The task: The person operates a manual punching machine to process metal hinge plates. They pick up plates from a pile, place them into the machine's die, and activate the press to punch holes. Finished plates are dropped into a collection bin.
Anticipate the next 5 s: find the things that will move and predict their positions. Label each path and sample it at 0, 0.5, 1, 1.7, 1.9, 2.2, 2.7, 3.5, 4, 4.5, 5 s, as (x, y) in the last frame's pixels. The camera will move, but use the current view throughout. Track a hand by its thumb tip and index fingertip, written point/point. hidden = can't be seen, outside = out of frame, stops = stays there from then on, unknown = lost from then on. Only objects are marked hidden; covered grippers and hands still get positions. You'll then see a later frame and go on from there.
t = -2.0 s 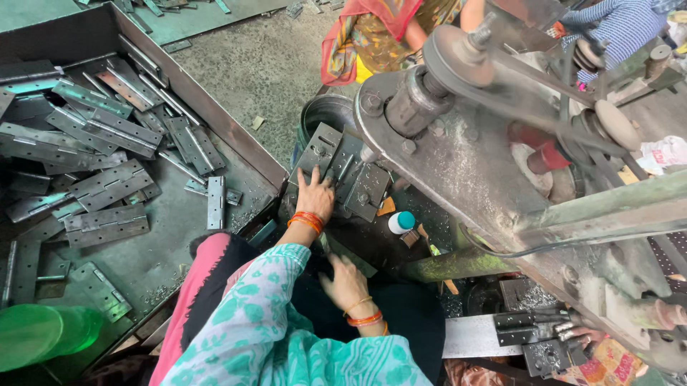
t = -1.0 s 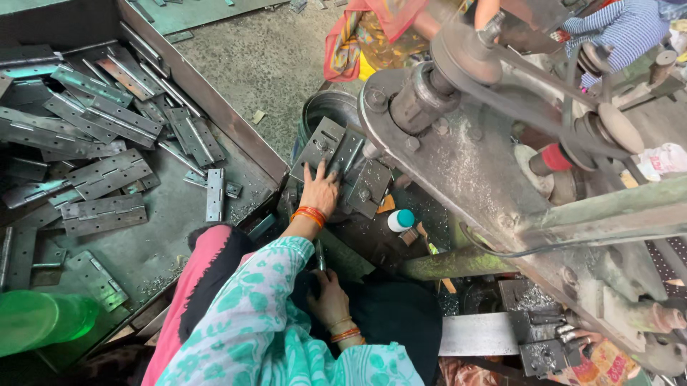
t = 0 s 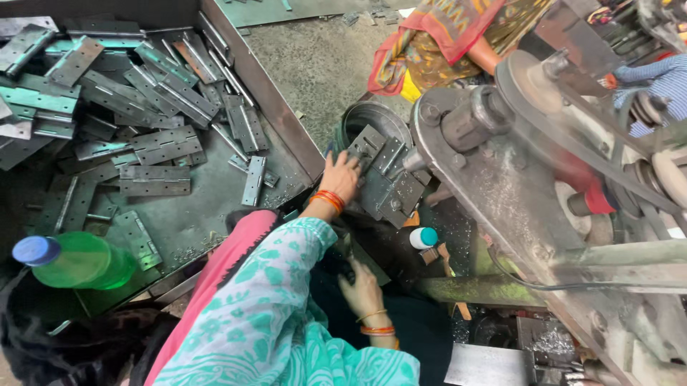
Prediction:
machine feed lever with black grip: (346, 250) (347, 242) (349, 242) (350, 248) (351, 245) (349, 247) (346, 256) (351, 242) (345, 254) (339, 264) (351, 244)
steel hinge plate: (254, 180) (252, 175) (214, 182) (372, 192) (380, 185) (382, 179) (381, 183) (388, 168) (390, 167) (392, 165) (380, 180)
left hand: (353, 179)/(357, 166) (252, 196)/(247, 176) (214, 200)/(208, 182) (358, 230)/(358, 203) (362, 223)/(363, 198) (359, 217)/(368, 191) (360, 204)/(361, 196) (367, 193)/(368, 189) (368, 196)/(370, 187) (373, 186)/(375, 175) (358, 211)/(355, 206)
right hand: (339, 276)/(348, 257) (342, 268)/(347, 254) (342, 269)/(348, 257) (341, 273)/(350, 256) (340, 274)/(349, 257) (338, 278)/(349, 259) (333, 288)/(341, 268) (343, 269)/(353, 254) (333, 286)/(342, 266) (321, 297)/(330, 276) (345, 267)/(352, 256)

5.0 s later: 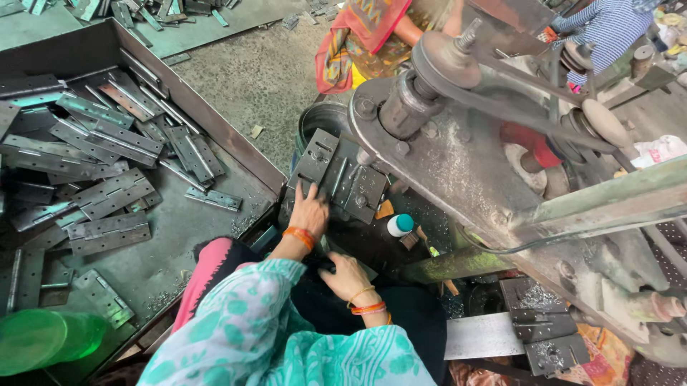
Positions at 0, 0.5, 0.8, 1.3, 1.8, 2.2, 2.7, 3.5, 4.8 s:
machine feed lever with black grip: (324, 246) (322, 247) (326, 249) (326, 249) (324, 248) (322, 255) (322, 259) (323, 246) (323, 241)
steel hinge plate: (337, 178) (331, 194) (335, 216) (337, 196) (336, 181) (335, 182) (341, 169) (344, 159) (348, 154)
steel hinge plate: (214, 198) (214, 198) (214, 198) (214, 198) (214, 198) (214, 198) (214, 198) (214, 198) (208, 211)
left hand: (325, 213)/(321, 208) (315, 222)/(317, 214) (313, 217)/(311, 204) (316, 202)/(313, 175) (319, 211)/(325, 199) (322, 208)/(323, 201) (326, 199)/(328, 192) (332, 191)/(332, 182) (226, 212)/(232, 198)
right hand: (321, 270)/(327, 257) (318, 269)/(325, 255) (347, 238)/(356, 221) (347, 223)/(348, 212) (324, 274)/(329, 257) (317, 289)/(322, 266) (314, 299)/(319, 273) (320, 276)/(325, 255) (322, 269)/(325, 255)

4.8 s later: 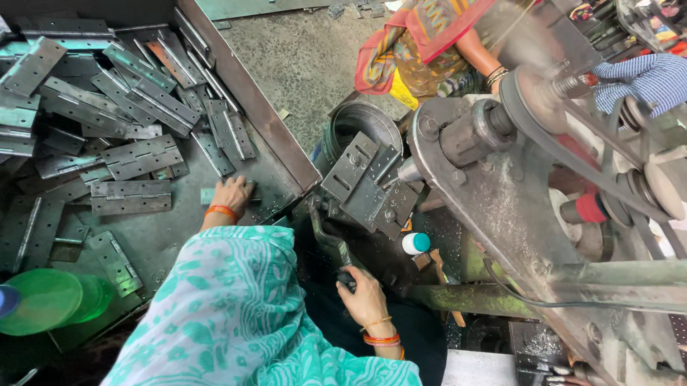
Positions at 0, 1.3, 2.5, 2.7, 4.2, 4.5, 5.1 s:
machine feed lever with black grip: (343, 253) (346, 259) (340, 266) (334, 276) (335, 279) (339, 268) (335, 278)
steel hinge plate: (225, 196) (367, 202) (369, 195) (370, 196) (381, 179) (382, 176) (387, 170)
left hand: (243, 200)/(250, 187) (338, 242)/(363, 218) (342, 218)/(354, 204) (344, 225)/(353, 205) (361, 206)/(360, 200) (359, 204)/(359, 194) (366, 195)/(365, 187)
right hand: (339, 283)/(343, 269) (334, 287)/(341, 271) (329, 299)/(338, 279) (319, 311)/(327, 288) (318, 310)/(326, 289) (325, 299)/(334, 278) (315, 310)/(325, 288)

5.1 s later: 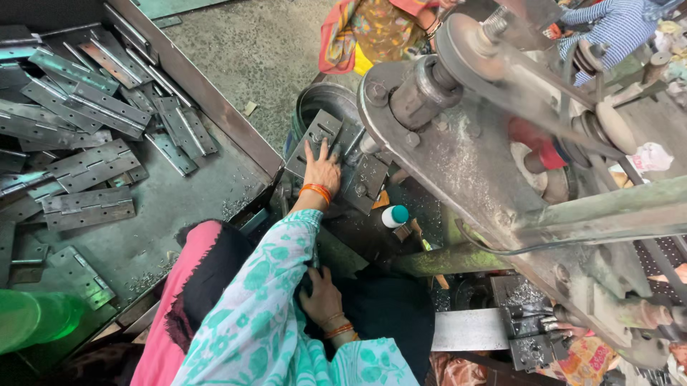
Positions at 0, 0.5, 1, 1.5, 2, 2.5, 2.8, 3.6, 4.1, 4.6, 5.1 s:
machine feed lever with black grip: (315, 257) (319, 242) (316, 242) (322, 241) (322, 241) (313, 256) (318, 242) (319, 243) (319, 248) (318, 255) (311, 261)
steel hinge plate: (351, 145) (334, 173) (330, 187) (338, 203) (335, 180) (335, 172) (336, 169) (338, 164) (341, 163) (350, 153) (348, 145)
left hand: (337, 173)/(336, 165) (317, 210)/(315, 205) (310, 210)/(312, 203) (316, 197)/(322, 186) (322, 214)/(322, 191) (316, 199)/(319, 189) (319, 197)/(319, 190) (330, 192)/(325, 188) (328, 191)/(326, 188) (334, 189)/(333, 184) (335, 174)/(334, 166)
right hand: (300, 292)/(308, 269) (309, 267)/(317, 253) (311, 270)/(321, 251) (355, 218)/(359, 212) (333, 220)/(334, 201) (302, 297)/(308, 268) (311, 276)/(318, 251) (311, 274)/(318, 255) (309, 283)/(316, 260) (305, 295)/(311, 271) (299, 292)/(306, 270)

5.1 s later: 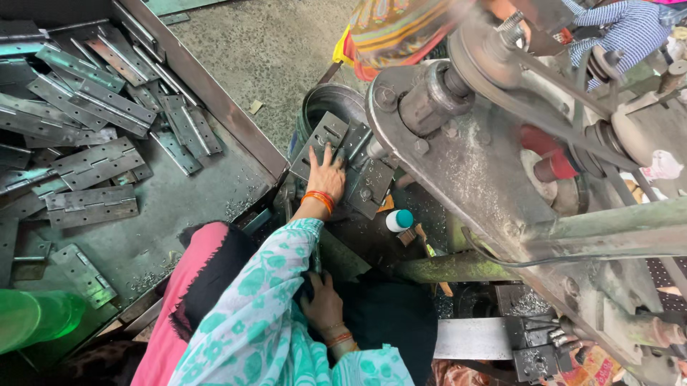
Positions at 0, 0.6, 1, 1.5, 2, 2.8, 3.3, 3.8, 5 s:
machine feed lever with black grip: (316, 262) (319, 237) (317, 237) (321, 240) (325, 240) (323, 243) (321, 252) (321, 254) (316, 263)
steel hinge plate: (84, 276) (84, 276) (97, 252) (151, 224) (189, 172) (346, 177) (346, 177) (352, 164) (358, 151)
left hand: (342, 175)/(340, 167) (229, 193)/(224, 171) (130, 256)/(114, 242) (155, 236)/(155, 219) (198, 176)/(178, 153) (330, 215)/(347, 187) (326, 202)/(328, 187) (331, 189)/(332, 180) (342, 173)/(343, 163)
right hand: (303, 292)/(310, 270) (321, 268)/(325, 254) (318, 268)/(323, 253) (317, 272)/(322, 256) (316, 273)/(320, 257) (317, 276)/(323, 257) (309, 289)/(317, 265) (305, 293)/(312, 271) (301, 296)/(307, 273)

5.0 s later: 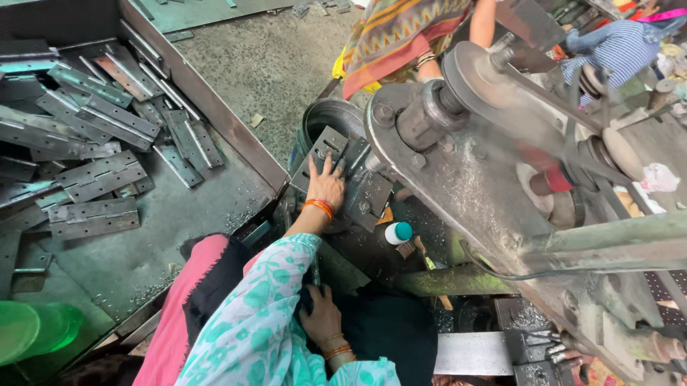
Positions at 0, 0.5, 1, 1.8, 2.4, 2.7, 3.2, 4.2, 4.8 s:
machine feed lever with black grip: (316, 272) (320, 251) (320, 251) (325, 253) (320, 263) (322, 255) (322, 261) (325, 248) (322, 248)
steel hinge plate: (355, 161) (342, 171) (337, 192) (342, 198) (343, 185) (342, 182) (345, 178) (352, 161) (350, 156)
left hand: (341, 182)/(342, 172) (329, 203)/(325, 199) (322, 219)/(322, 210) (320, 210)/(323, 188) (324, 212)/(331, 197) (324, 210)/(327, 201) (325, 209)/(329, 196) (339, 188)/(339, 185) (334, 191)/(334, 184)
right hand: (301, 306)/(307, 282) (316, 282)/(319, 265) (318, 277)/(326, 258) (347, 228)/(349, 212) (310, 304)/(315, 279) (314, 289)/(319, 265) (309, 298)/(313, 279) (319, 280)/(329, 262) (318, 282)/(326, 264)

